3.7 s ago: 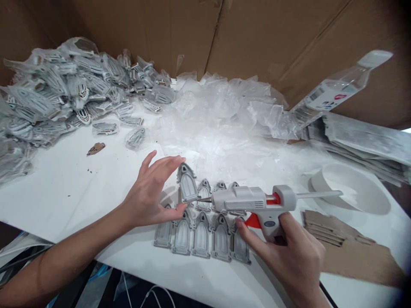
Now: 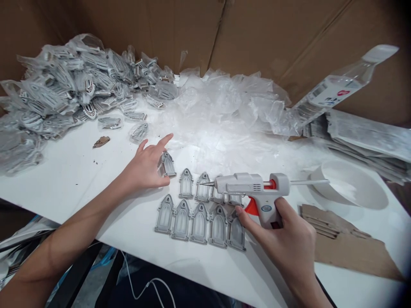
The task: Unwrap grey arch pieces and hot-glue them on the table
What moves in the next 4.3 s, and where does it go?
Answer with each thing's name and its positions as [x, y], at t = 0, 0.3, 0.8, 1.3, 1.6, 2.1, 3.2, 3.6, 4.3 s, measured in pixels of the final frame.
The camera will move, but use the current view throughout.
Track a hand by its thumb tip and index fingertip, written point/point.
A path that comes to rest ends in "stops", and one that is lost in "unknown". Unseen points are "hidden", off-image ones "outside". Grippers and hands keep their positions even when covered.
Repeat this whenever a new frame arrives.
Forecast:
white hot glue gun with red trigger: [256, 187] [256, 185] [255, 184] [257, 187] [258, 187] [248, 191] [253, 191] stops
grey arch piece: [165, 216] [165, 216] [164, 216] [180, 187] [192, 182] [190, 183] [184, 181] [184, 179] [187, 179]
left hand: [167, 175]/[172, 137] [164, 180]/[173, 150] [160, 226]/[173, 202] [178, 198]/[189, 165] [187, 193]/[204, 158] [186, 195]/[201, 164] [183, 195]/[186, 167] [181, 192]/[183, 181] [185, 192]/[190, 179]
right hand: [243, 203]/[279, 227] [243, 203]/[279, 226] [243, 203]/[281, 227] [238, 206]/[284, 229] stops

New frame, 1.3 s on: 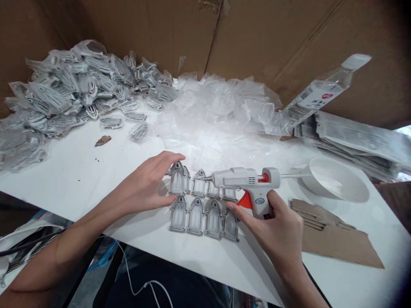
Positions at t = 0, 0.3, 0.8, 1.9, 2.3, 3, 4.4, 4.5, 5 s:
white hot glue gun with red trigger: [249, 181] [250, 181] [241, 185] stops
grey arch piece: [177, 179] [188, 174] [187, 176] [182, 175] [182, 174] [184, 173] [187, 174] [187, 173] [185, 169]
left hand: [176, 191]/[186, 160] [184, 187]/[200, 153] [184, 189]/[197, 159] [180, 190]/[184, 164] [179, 187]/[181, 176] [182, 186]/[188, 174] [186, 188]/[195, 167] [185, 188]/[194, 166] [183, 185]/[189, 161]
right hand: [231, 198]/[273, 218] [232, 199]/[272, 219] [229, 200]/[261, 219] [230, 201]/[264, 220] stops

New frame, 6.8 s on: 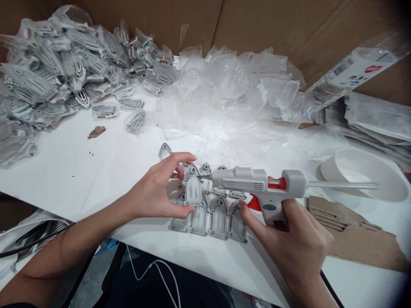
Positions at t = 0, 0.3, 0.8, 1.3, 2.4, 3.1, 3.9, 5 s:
white hot glue gun with red trigger: [260, 183] [262, 182] [264, 176] [258, 178] [261, 179] [253, 181] [244, 186] [245, 186]
grey arch piece: [193, 187] [189, 178] [168, 189] [151, 196] hidden hidden hidden hidden
grey arch piece: [180, 215] [180, 215] [180, 215] [180, 215] [177, 209] [189, 179] stops
left hand: [191, 206]/[196, 163] [188, 194]/[196, 157] [168, 198]/[177, 163] [153, 203]/[160, 166] [180, 223]/[181, 187] [195, 196]/[196, 157] [190, 193]/[190, 157] [195, 194]/[194, 172]
right hand: [245, 199]/[281, 228] [245, 199]/[287, 229] [244, 200]/[284, 219] [241, 203]/[272, 218] [242, 208]/[263, 214] [237, 204]/[280, 223] [231, 206]/[273, 225] [233, 206]/[274, 227]

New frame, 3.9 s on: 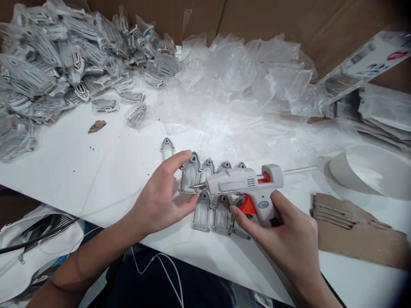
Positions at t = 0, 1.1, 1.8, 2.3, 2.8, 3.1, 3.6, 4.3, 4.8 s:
white hot glue gun with red trigger: [249, 182] [251, 182] [253, 182] [255, 183] [258, 183] [258, 183] [258, 183] [262, 183] [266, 182]
left hand: [193, 189]/[193, 152] [198, 190]/[197, 167] [197, 190]/[196, 174] [197, 190]/[195, 175] [198, 191]/[197, 174] [198, 192]/[198, 176] [198, 192]/[195, 174] [196, 186]/[194, 171] [198, 189]/[194, 171]
right hand: [236, 203]/[280, 223] [237, 203]/[281, 225] [238, 204]/[284, 226] [241, 204]/[285, 228] [245, 204]/[285, 227] [250, 205]/[286, 227] [242, 202]/[288, 228] [246, 201]/[292, 228] [246, 203]/[297, 228]

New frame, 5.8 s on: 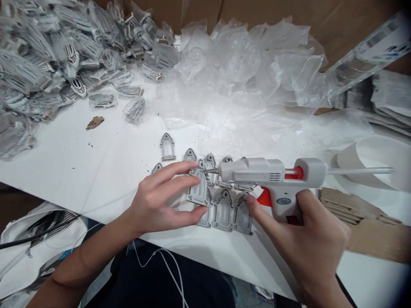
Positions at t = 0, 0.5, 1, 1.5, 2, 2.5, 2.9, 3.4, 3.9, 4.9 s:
white hot glue gun with red trigger: [274, 175] [273, 177] [276, 175] [276, 167] [279, 167] [279, 169] [283, 167] [289, 171] [280, 177] [268, 177]
grey arch piece: [198, 184] [199, 183] [197, 181] [187, 173] [176, 202] [173, 213] [175, 207] [175, 207] [175, 207] hidden
grey arch piece: [204, 211] [204, 211] [204, 211] [204, 211] [204, 211] [204, 211] [208, 222] [200, 216] [207, 205] [185, 182]
left hand: [207, 205]/[202, 181] [206, 202]/[202, 181] [204, 198]/[201, 179] [188, 186]/[188, 150] [175, 206]/[173, 175] [182, 214]/[182, 184] [206, 218]/[206, 188] [196, 207]/[173, 173] [204, 192]/[172, 161] [200, 186]/[189, 174]
right hand: [251, 193]/[299, 226] [259, 193]/[299, 229] [253, 192]/[296, 222] [255, 192]/[291, 211] [264, 192]/[265, 196] [263, 194]/[267, 195] [263, 196]/[271, 196] [254, 200]/[288, 207] [251, 203]/[292, 217] [245, 200]/[290, 220]

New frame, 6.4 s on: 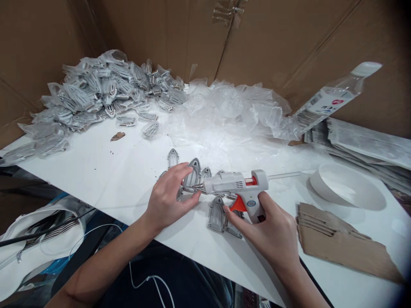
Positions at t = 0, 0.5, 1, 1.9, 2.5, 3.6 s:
white hot glue gun with red trigger: [240, 184] [239, 184] [240, 185] [248, 184] [254, 182] [239, 185]
right hand: [229, 204]/[259, 218] [228, 203]/[258, 216] [230, 202]/[259, 217] [234, 201]/[268, 219] [235, 201]/[272, 219] [228, 203]/[260, 218]

